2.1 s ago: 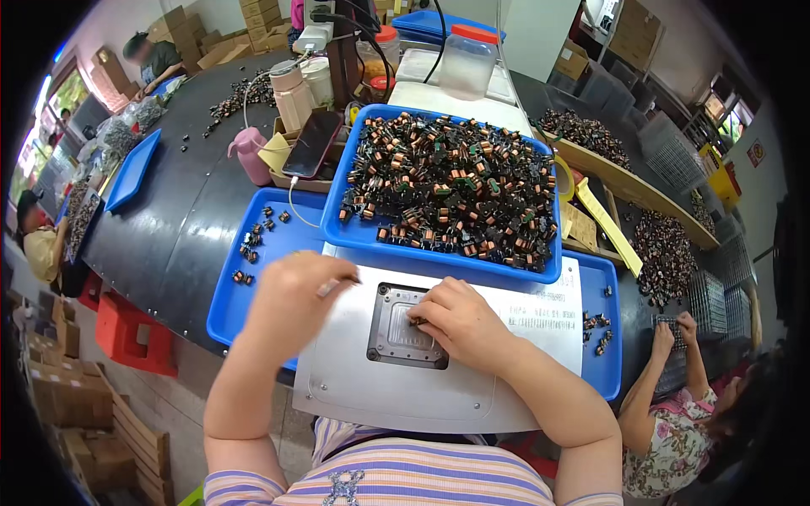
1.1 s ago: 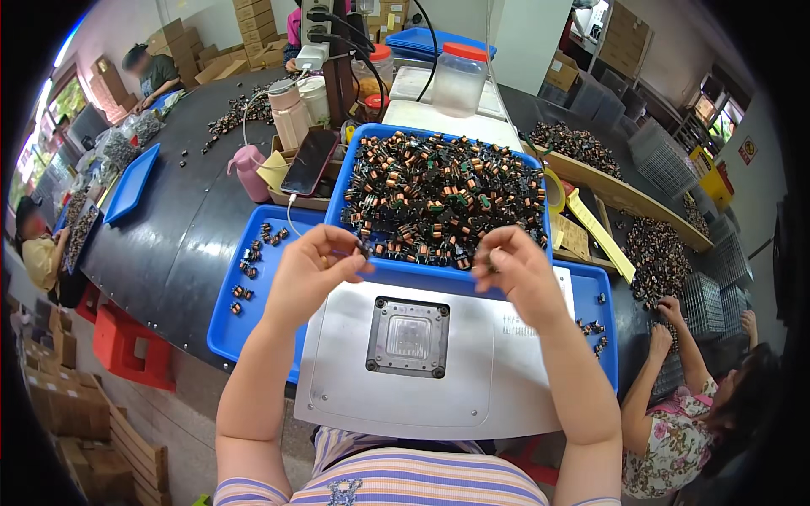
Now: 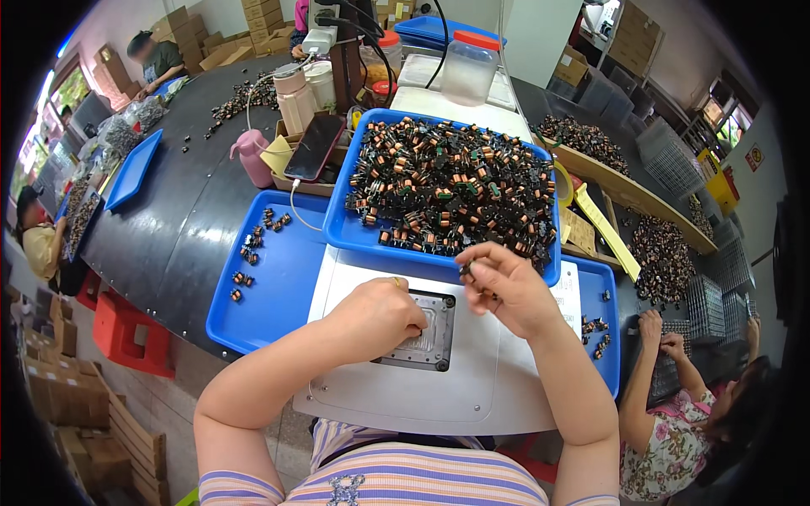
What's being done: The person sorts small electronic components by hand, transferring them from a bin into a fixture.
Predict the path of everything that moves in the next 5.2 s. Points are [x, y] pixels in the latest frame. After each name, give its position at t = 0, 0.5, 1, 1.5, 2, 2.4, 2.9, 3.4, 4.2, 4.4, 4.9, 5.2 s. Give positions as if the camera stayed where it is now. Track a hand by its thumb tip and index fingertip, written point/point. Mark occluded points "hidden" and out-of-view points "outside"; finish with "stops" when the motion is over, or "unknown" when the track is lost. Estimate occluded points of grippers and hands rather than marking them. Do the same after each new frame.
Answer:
small copper coil inductor: [466, 269] [444, 295] [414, 325] [484, 255] hidden hidden hidden hidden hidden hidden hidden hidden
small copper coil inductor: hidden hidden hidden [394, 250] [417, 306] [418, 329] [388, 298] hidden hidden hidden hidden hidden
small copper coil inductor: hidden hidden hidden hidden [514, 183] [459, 272] [423, 314] [416, 327] [501, 243] hidden hidden hidden
small copper coil inductor: hidden hidden hidden hidden hidden hidden hidden hidden [411, 284] [425, 311] [422, 331] [421, 335]
small copper coil inductor: hidden hidden hidden hidden hidden hidden hidden hidden hidden [495, 240] [502, 238] [481, 260]
left hand: [413, 333]/[418, 325] [406, 339]/[416, 332] [391, 237]/[378, 223] [385, 254]/[384, 239] [418, 293]/[421, 288] [413, 328]/[420, 319] [378, 303]/[384, 292] [416, 247]/[430, 241] [407, 280]/[417, 274] [420, 311]/[425, 299] [412, 333]/[416, 325] [409, 335]/[415, 327]
right hand: [474, 266]/[460, 259] [451, 303]/[440, 287] [417, 330]/[412, 318] [485, 248]/[477, 237] [512, 187]/[513, 186] [465, 262]/[460, 269] [430, 320]/[430, 309] [418, 334]/[422, 322] [500, 238]/[494, 234] [500, 242]/[510, 239] [518, 230]/[505, 233] [497, 241]/[486, 263]

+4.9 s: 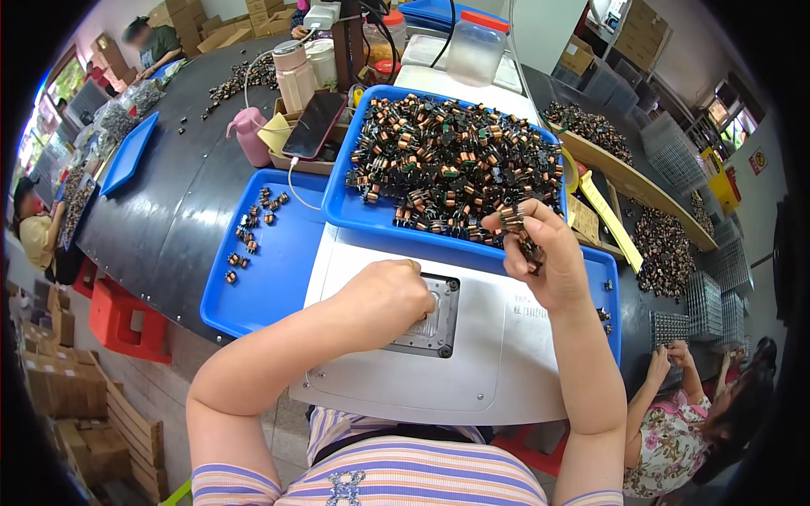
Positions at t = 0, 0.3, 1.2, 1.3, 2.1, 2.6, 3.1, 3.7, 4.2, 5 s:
small copper coil inductor: [511, 219] [489, 242] [417, 309] [417, 305] hidden hidden hidden hidden hidden hidden
small copper coil inductor: hidden hidden [370, 195] [370, 193] [398, 219] [417, 270] [424, 313] [352, 259] hidden hidden
small copper coil inductor: hidden hidden hidden hidden hidden [522, 198] [474, 253] [422, 304] [412, 312] hidden
left hand: [414, 316]/[419, 309] [410, 319]/[417, 310] [367, 193]/[361, 183] [368, 201]/[362, 185] [383, 229]/[397, 208] [411, 261]/[420, 255] [415, 313]/[413, 312] [343, 268]/[350, 253] [396, 176]/[417, 154] [391, 177]/[388, 164]
right hand: [529, 212]/[514, 214] [506, 222]/[493, 245] [422, 318]/[426, 305] [421, 315]/[427, 303] [599, 294]/[607, 290] [521, 195]/[531, 189] [476, 251]/[465, 238] [429, 312]/[423, 300] [419, 321]/[414, 308] [505, 211]/[507, 190]

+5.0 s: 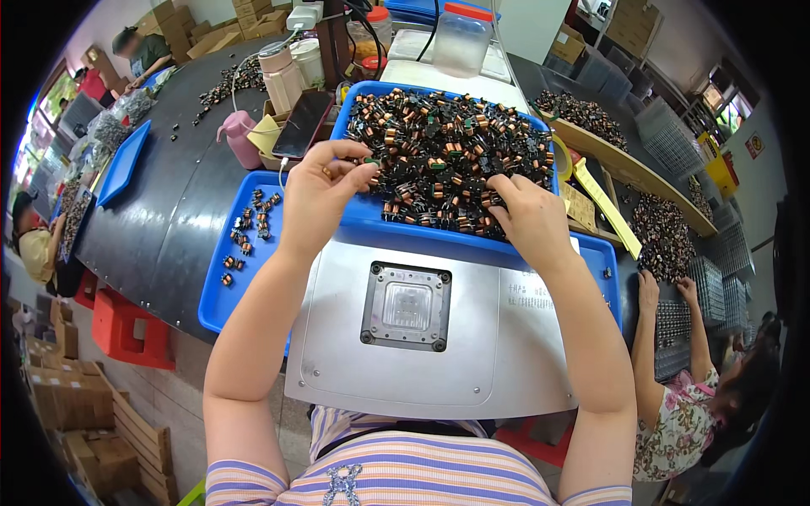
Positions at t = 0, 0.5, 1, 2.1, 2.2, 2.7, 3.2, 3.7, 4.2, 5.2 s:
small copper coil inductor: [371, 164] [406, 289] hidden hidden hidden hidden hidden hidden hidden hidden
small copper coil inductor: hidden [487, 214] [444, 254] [446, 254] [486, 216] hidden hidden hidden hidden hidden
small copper coil inductor: hidden hidden hidden [378, 198] [376, 217] [409, 298] hidden hidden hidden hidden
small copper coil inductor: hidden hidden hidden hidden hidden [488, 191] [471, 236] [415, 293] [408, 305] hidden
left hand: [378, 172]/[374, 160] [406, 279]/[412, 275] [405, 318]/[414, 306] [370, 208]/[378, 194] [368, 221]/[379, 205] [404, 297]/[410, 289] [402, 318]/[408, 311] [291, 253]/[291, 225] [409, 194]/[394, 193] [422, 220]/[424, 215]
right hand: [495, 201]/[496, 180] [504, 208]/[472, 211] [452, 267]/[445, 253] [446, 266]/[447, 258] [482, 217]/[477, 208] [498, 190]/[490, 190] [483, 218]/[458, 223] [418, 301]/[420, 286] [413, 314]/[419, 301] [474, 224]/[477, 211]

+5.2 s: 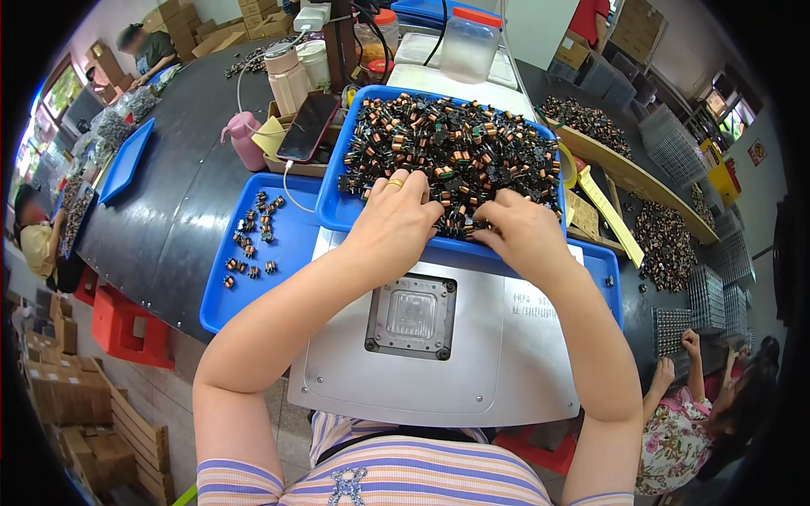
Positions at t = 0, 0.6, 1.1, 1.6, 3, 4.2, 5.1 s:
small copper coil inductor: hidden [476, 215] [416, 310] [409, 314] hidden hidden hidden
small copper coil inductor: hidden hidden [407, 234] [397, 233] [419, 300] hidden hidden
small copper coil inductor: hidden hidden hidden hidden [503, 233] [411, 311] hidden
left hand: [428, 226]/[430, 222] [423, 231]/[433, 216] [410, 245]/[412, 217] [391, 244]/[399, 223] [415, 301]/[424, 291] [323, 235]/[332, 201] [423, 224]/[421, 207]
right hand: [480, 232]/[483, 218] [476, 229]/[481, 216] [422, 318]/[424, 306] [418, 326]/[423, 314] [505, 236]/[511, 227] [419, 317]/[422, 304] [606, 282]/[612, 272]

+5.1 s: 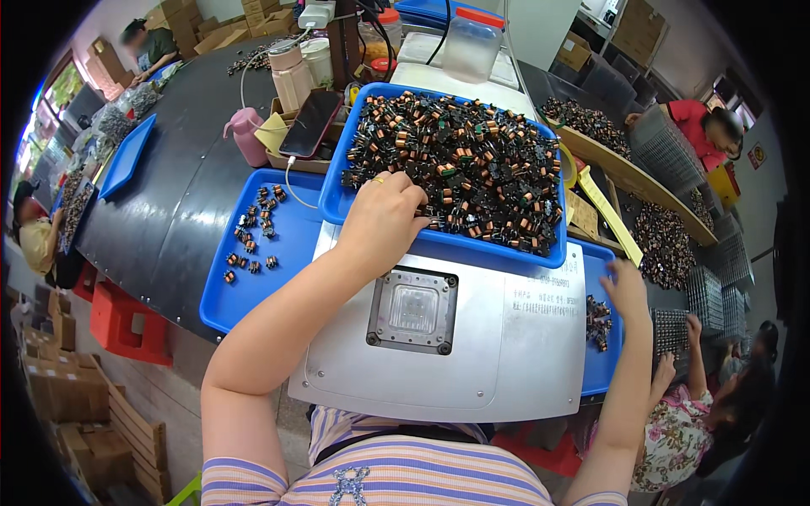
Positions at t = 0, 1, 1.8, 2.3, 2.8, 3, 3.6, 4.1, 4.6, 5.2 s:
small copper coil inductor: hidden [411, 243] [408, 254] [415, 258] [422, 262] hidden hidden hidden hidden hidden
small copper coil inductor: hidden [416, 295] [434, 272] hidden hidden hidden hidden hidden hidden hidden
small copper coil inductor: hidden hidden hidden hidden [483, 225] [458, 248] [415, 300] [408, 309] hidden hidden
small copper coil inductor: hidden hidden hidden hidden hidden hidden [398, 194] [396, 232] [406, 251] [418, 309]
left hand: [420, 220]/[418, 203] [401, 241]/[412, 225] [406, 253]/[410, 240] [414, 306]/[419, 298] [409, 261]/[414, 258] [392, 187]/[392, 178] [391, 199]/[396, 181] [386, 233]/[383, 219] [396, 238]/[402, 243] [412, 309]/[419, 300]
right hand: [603, 278]/[608, 268] [429, 301]/[422, 291] [437, 279]/[435, 266] [447, 226]/[475, 231] [491, 229]/[483, 221] [472, 247]/[453, 233] [423, 308]/[425, 294] [418, 321]/[421, 308] [458, 208]/[476, 211] [478, 238]/[471, 235]

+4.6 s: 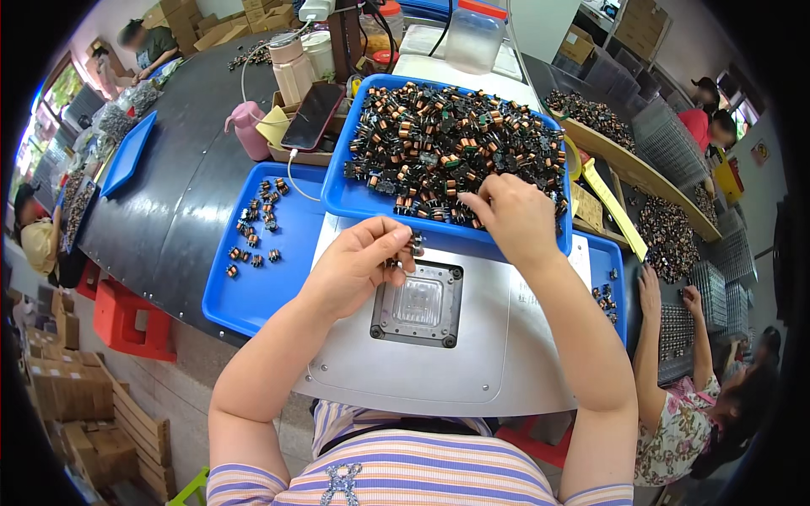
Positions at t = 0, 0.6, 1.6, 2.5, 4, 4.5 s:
small copper coil inductor: [413, 243] [425, 302] [422, 304] hidden hidden hidden
small copper coil inductor: hidden [484, 229] [436, 274] [420, 297] hidden hidden
small copper coil inductor: hidden hidden hidden hidden [500, 208] [456, 255]
left hand: [403, 229]/[409, 235] [419, 301]/[426, 292] [408, 305]/[414, 301] [421, 194]/[431, 176] [417, 308]/[424, 298] [420, 212]/[419, 217]
right hand: [466, 200]/[483, 203] [486, 230]/[478, 227] [443, 284]/[442, 272] [424, 308]/[429, 293] [520, 205]/[494, 210] [465, 261]/[453, 253]

